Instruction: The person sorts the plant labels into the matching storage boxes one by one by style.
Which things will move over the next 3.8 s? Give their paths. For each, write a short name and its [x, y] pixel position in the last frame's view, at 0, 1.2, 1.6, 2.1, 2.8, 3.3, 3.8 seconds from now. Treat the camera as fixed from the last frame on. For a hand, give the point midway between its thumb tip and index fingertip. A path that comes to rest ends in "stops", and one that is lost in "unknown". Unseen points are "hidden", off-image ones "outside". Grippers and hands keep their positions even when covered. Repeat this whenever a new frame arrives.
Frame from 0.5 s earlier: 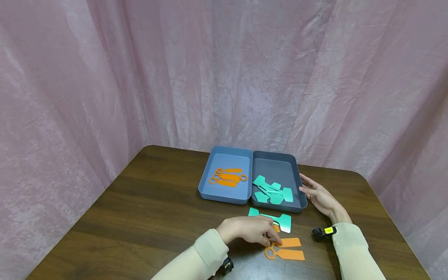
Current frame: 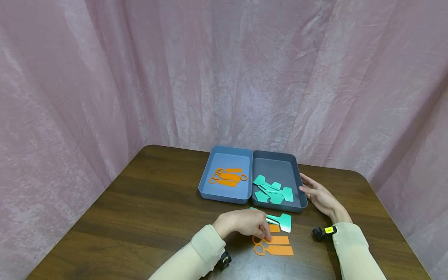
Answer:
orange ring-ended plant label: [276, 250] [272, 248] [271, 244] [269, 245] [270, 224] [266, 215] [262, 208]
left hand: [264, 238] [255, 247] [254, 243] [255, 236] [257, 217] [253, 211] [249, 205]

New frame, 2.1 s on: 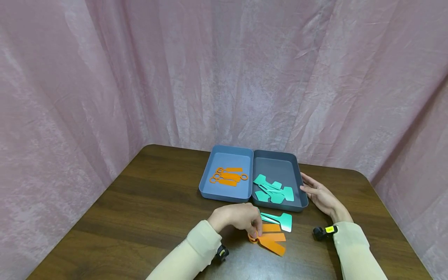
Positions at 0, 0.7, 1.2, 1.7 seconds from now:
orange ring-ended plant label: [270, 244] [270, 223] [266, 215] [262, 207]
left hand: [255, 236] [257, 216] [253, 210] [249, 204]

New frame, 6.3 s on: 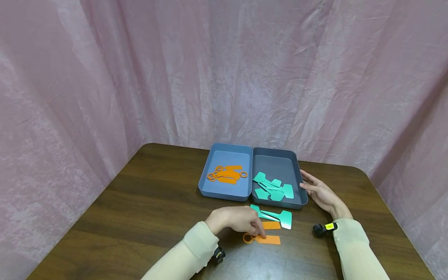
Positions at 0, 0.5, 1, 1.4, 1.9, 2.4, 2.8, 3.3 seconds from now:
orange ring-ended plant label: [265, 240] [262, 239] [261, 241] [261, 243] [262, 243] [262, 237] [255, 209] [244, 190]
left hand: [258, 234] [259, 238] [253, 239] [253, 239] [254, 239] [254, 232] [249, 207] [239, 189]

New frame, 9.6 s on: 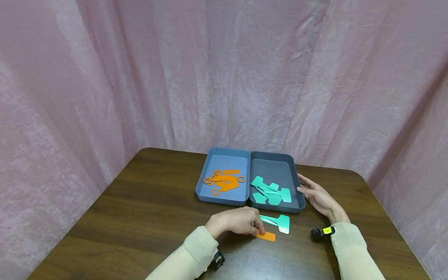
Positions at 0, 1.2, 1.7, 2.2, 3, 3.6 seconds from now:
orange ring-ended plant label: [262, 236] [262, 237] [259, 215] [254, 203] [246, 192] [237, 178]
left hand: [259, 234] [256, 234] [254, 213] [248, 202] [240, 190] [232, 177]

